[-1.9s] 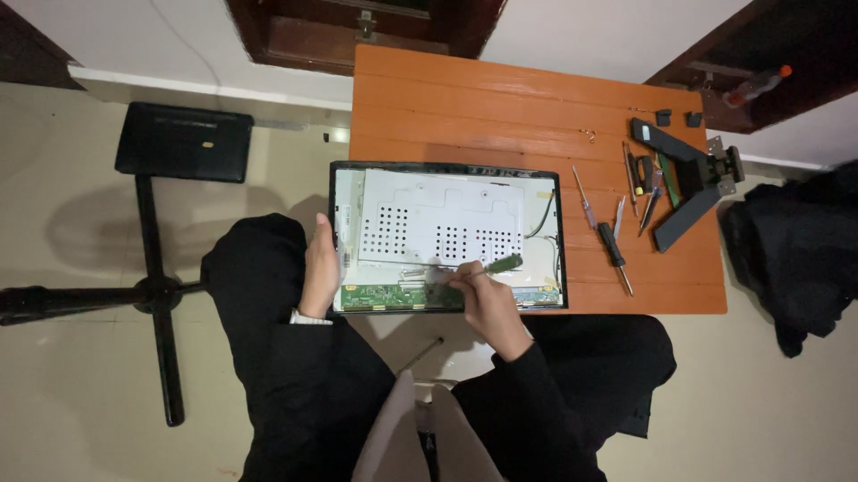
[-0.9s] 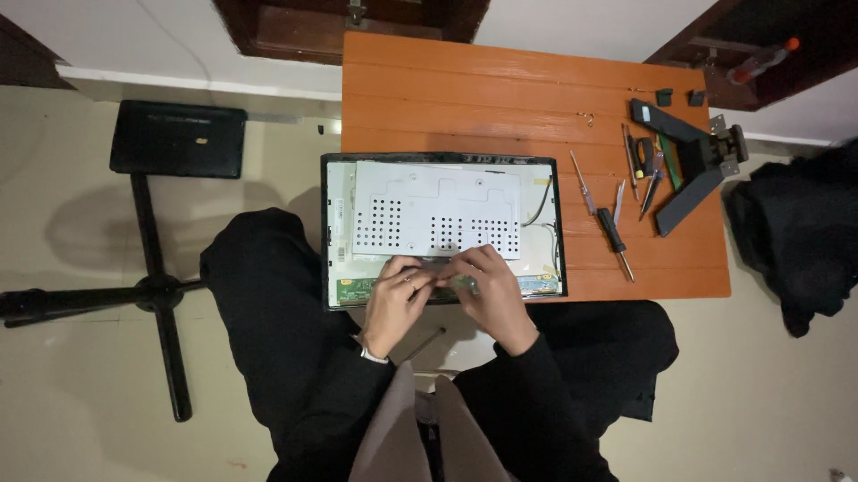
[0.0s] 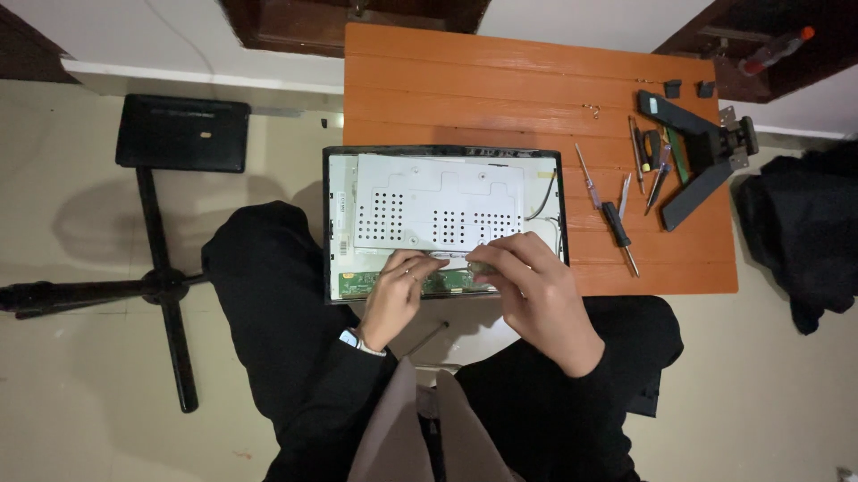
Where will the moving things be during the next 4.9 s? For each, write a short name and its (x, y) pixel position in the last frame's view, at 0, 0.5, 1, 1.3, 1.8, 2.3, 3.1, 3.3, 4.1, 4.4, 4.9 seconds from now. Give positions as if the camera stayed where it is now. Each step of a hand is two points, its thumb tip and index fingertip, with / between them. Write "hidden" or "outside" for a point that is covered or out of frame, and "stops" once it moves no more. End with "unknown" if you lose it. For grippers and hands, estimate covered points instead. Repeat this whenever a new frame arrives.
left hand: (419, 271)/(442, 265) (432, 273)/(445, 267) (428, 272)/(442, 264) (421, 273)/(439, 265) (425, 276)/(442, 264) (426, 272)/(443, 264) (426, 277)/(424, 255) (430, 273)/(425, 255) (425, 275)/(437, 262) (429, 280)/(439, 266) (428, 282)/(442, 267)
right hand: (485, 265)/(467, 260) (502, 264)/(462, 275) (481, 265)/(471, 250) (476, 269)/(460, 271) (495, 266)/(463, 263) (485, 264)/(472, 260) (499, 270)/(479, 283) (488, 274)/(471, 271) (492, 281)/(466, 284) (486, 274)/(470, 281) (446, 301)/(460, 263)

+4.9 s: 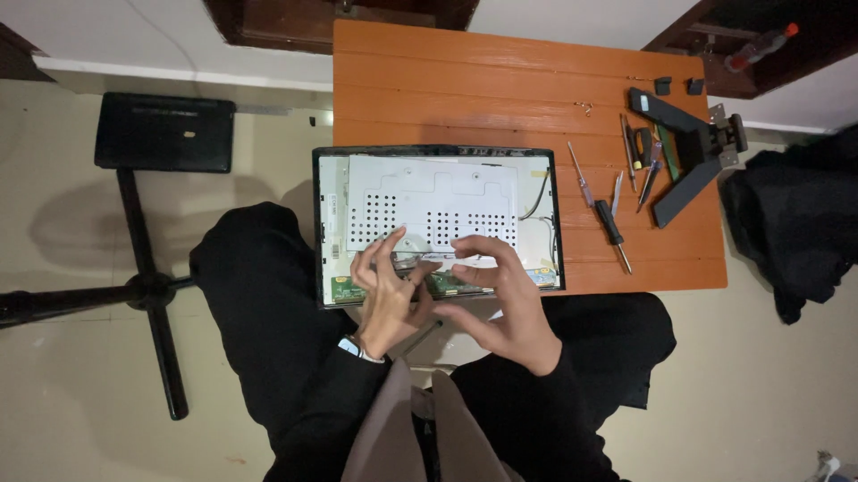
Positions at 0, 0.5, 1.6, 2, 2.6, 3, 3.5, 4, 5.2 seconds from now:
green-handled screwdriver: (463, 273) (454, 271) (462, 267) (465, 264) (474, 262) (479, 269) (478, 265) (470, 273) (472, 270)
left hand: (418, 283)/(432, 267) (416, 286)/(434, 264) (408, 279)/(419, 268) (413, 278)/(425, 263) (415, 280)/(426, 264) (413, 279)/(426, 265) (430, 281)/(435, 275) (441, 276)/(437, 274) (423, 274)/(436, 264)
right hand: (436, 304)/(450, 266) (476, 276)/(443, 274) (466, 281)/(454, 258) (486, 268)/(483, 247) (492, 273)/(484, 259) (485, 268)/(497, 261) (498, 267)/(476, 253) (467, 289)/(462, 270) (473, 275)/(483, 263)

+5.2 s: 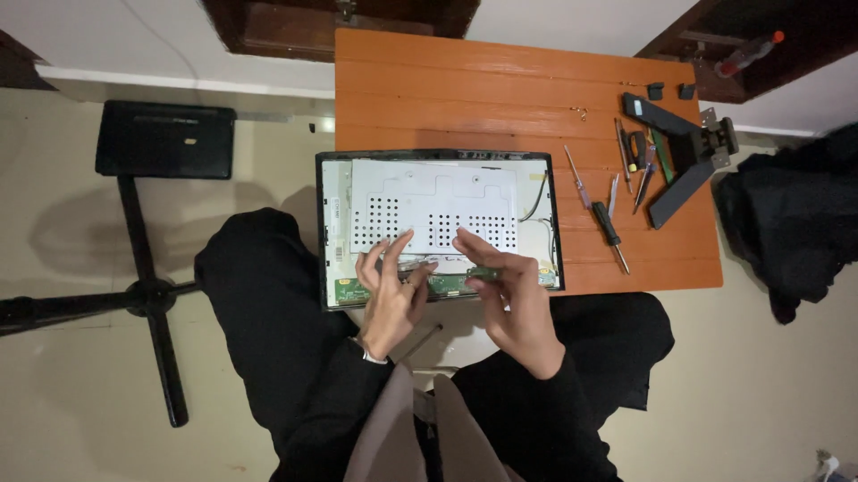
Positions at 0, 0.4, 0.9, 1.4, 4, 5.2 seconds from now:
left hand: (422, 279)/(434, 269) (422, 280)/(432, 273) (419, 280)/(432, 271) (417, 282)/(427, 271) (441, 277)/(439, 269) (420, 277)/(433, 272)
right hand: (471, 279)/(481, 266) (500, 269)/(479, 251) (487, 272)/(474, 251) (493, 266)/(477, 250) (452, 282)/(470, 228) (499, 267)/(474, 261)

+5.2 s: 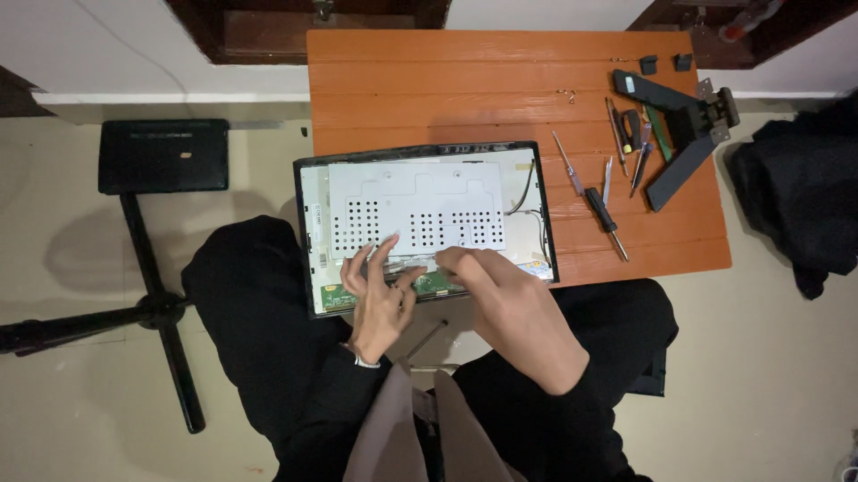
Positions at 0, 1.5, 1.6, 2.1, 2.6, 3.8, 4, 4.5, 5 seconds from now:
green-handled screwdriver: hidden (608, 264) (647, 274) (744, 311) (749, 315) (751, 283) (744, 277) (822, 249) (782, 300)
left hand: (408, 280)/(421, 275) (398, 279)/(416, 264) (402, 289)/(422, 277) (407, 394)/(378, 389) (394, 398)/(388, 402) (391, 383)/(399, 391) (393, 381)/(402, 388) (393, 378)/(400, 378) (391, 377)/(393, 380)
right hand: (473, 272)/(445, 268) (648, 274)/(656, 270) (684, 291)/(691, 291) (774, 357)/(779, 362) (782, 357)/(790, 363) (782, 355)/(762, 305) (787, 339)/(752, 297) outside (830, 330)/(834, 335)

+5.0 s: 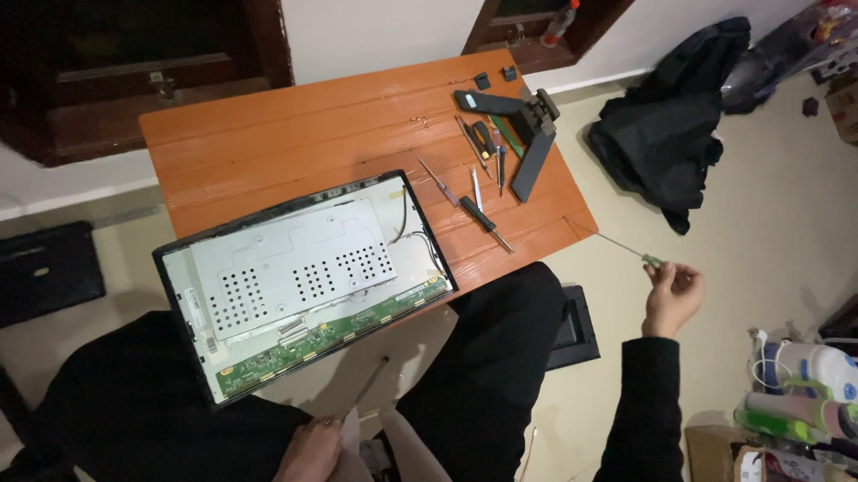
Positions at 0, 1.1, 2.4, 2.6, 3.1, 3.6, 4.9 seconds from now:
green-handled screwdriver: (633, 250) (583, 253) (538, 243) (532, 249) (483, 282) (406, 313) (267, 370)
left hand: (332, 436)/(336, 438) (395, 397)/(404, 383) unknown
right hand: (670, 263)/(674, 267) (614, 283)/(608, 283) (574, 266)/(568, 270) (573, 268)/(564, 264) (526, 271)/(511, 266) (436, 309)/(433, 297) (289, 367)/(284, 352)

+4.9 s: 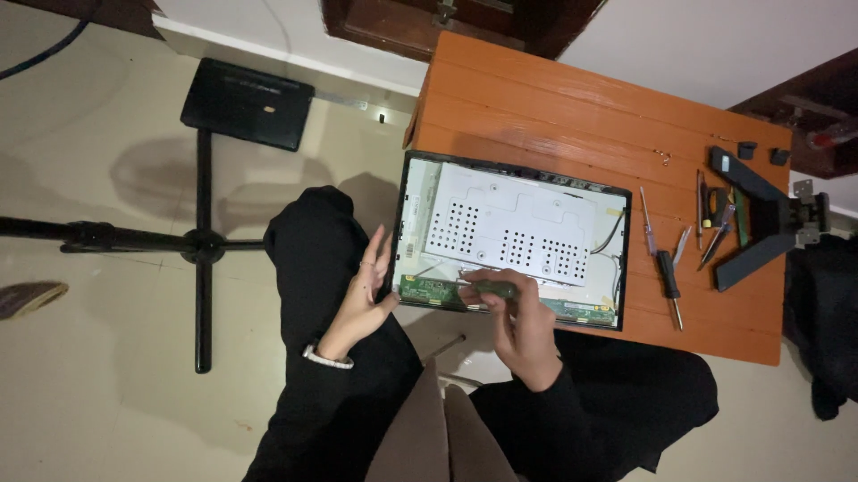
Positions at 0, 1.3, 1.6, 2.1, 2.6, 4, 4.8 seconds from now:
green-handled screwdriver: (469, 284) (437, 288) (430, 284) (415, 284) (429, 287) hidden hidden
left hand: (398, 297)/(381, 225) (404, 288)/(426, 261) (416, 284)/(425, 268) (413, 276)/(420, 280) (419, 279)/(419, 279) (413, 280)/(416, 281) (412, 285)/(408, 293)
right hand: (490, 294)/(491, 279) (478, 288)/(430, 285) (480, 299)/(435, 280) (477, 306)/(430, 294) (431, 296)/(429, 293) (419, 318)/(414, 314) (429, 312)/(423, 304)

